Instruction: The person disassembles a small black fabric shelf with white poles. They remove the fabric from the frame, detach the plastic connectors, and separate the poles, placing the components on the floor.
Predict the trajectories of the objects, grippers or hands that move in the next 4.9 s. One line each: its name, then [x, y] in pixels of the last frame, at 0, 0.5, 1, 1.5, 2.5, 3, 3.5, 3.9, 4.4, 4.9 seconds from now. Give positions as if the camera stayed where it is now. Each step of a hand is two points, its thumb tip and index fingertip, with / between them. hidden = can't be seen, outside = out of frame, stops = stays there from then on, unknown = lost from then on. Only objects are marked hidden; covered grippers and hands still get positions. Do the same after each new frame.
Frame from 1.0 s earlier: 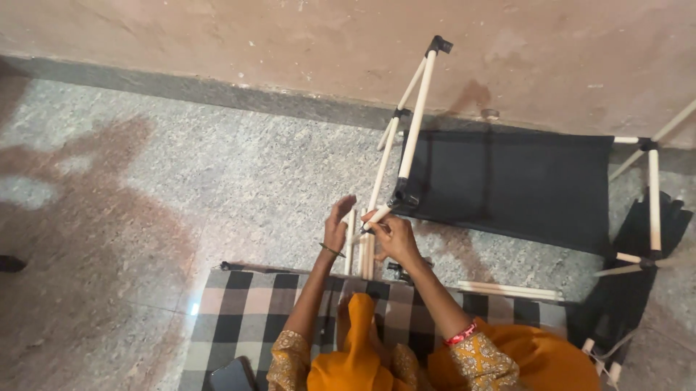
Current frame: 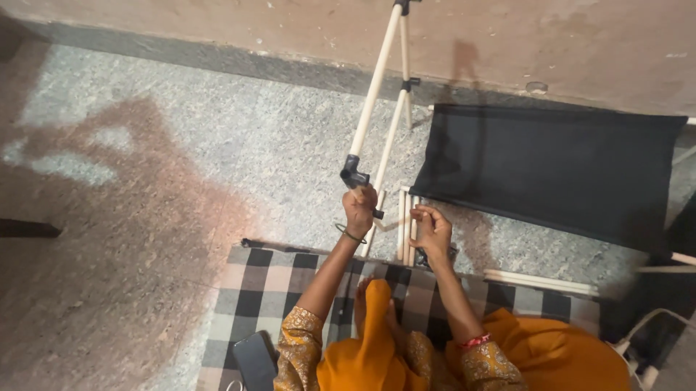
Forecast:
white pole side frame with black connectors: [381, 109] [375, 108] [360, 115] [385, 110] [416, 111] [473, 84] [424, 124] [412, 122] [428, 138] [417, 138]
short white pole: [361, 197] [352, 197] [344, 198] [369, 204] [380, 206] [385, 207] [374, 179] [417, 151] [477, 170] [471, 154]
short white pole with black connector: [377, 220] [371, 218] [364, 213] hidden hidden hidden [383, 200] [401, 204] hidden hidden
bunch of loose white poles: [408, 226] [411, 223] [397, 222] [395, 238] stops
left hand: [360, 201]/[368, 203] [350, 199]/[356, 203] [345, 199]/[350, 203] [376, 198]/[380, 200] [405, 204]/[411, 200] [388, 207]/[388, 212] [380, 199]/[382, 189] [390, 197]/[403, 194] [432, 205]/[432, 195] [432, 202]/[420, 189]
right hand: [425, 213]/[418, 208] [399, 245]/[406, 226] [393, 240]/[396, 220] [428, 201]/[432, 179] [388, 192]/[414, 157] [469, 154]/[467, 126] [430, 199]/[428, 176] [417, 209]/[415, 192] [473, 171]/[459, 161] [476, 139]/[463, 167]

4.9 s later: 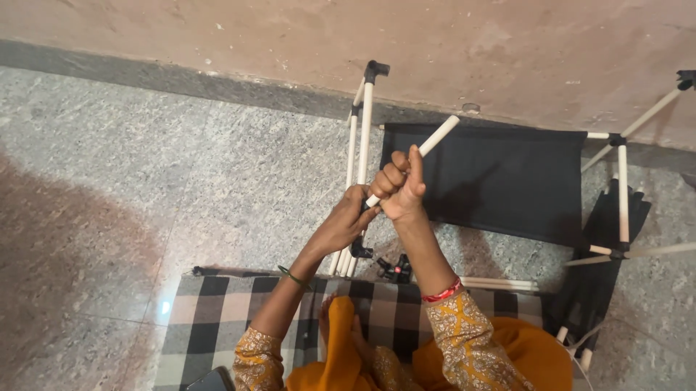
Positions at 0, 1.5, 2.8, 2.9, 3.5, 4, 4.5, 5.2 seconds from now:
white pole side frame with black connectors: [361, 147] [360, 140] [338, 141] [338, 141] [342, 145] [327, 156] [355, 143] [359, 141]
short white pole: [413, 161] [405, 145] [374, 235] [370, 245] [364, 242] hidden hidden hidden
short white pole with black connector: hidden hidden hidden hidden [320, 231] [331, 224] [327, 211] [325, 212]
left hand: [380, 209]/[368, 197] [373, 192]/[360, 183] [345, 180]/[327, 179] [345, 180]/[328, 180] [341, 186]/[337, 188] [327, 193]/[320, 169] [323, 200]/[327, 185] [317, 202]/[327, 207]
right hand: [416, 146]/[407, 173] [419, 132]/[403, 139] [366, 232]/[371, 238] [366, 239]/[374, 238] [357, 231]/[350, 218] [349, 244]/[350, 236] [364, 234]/[357, 230] [367, 234]/[360, 231]

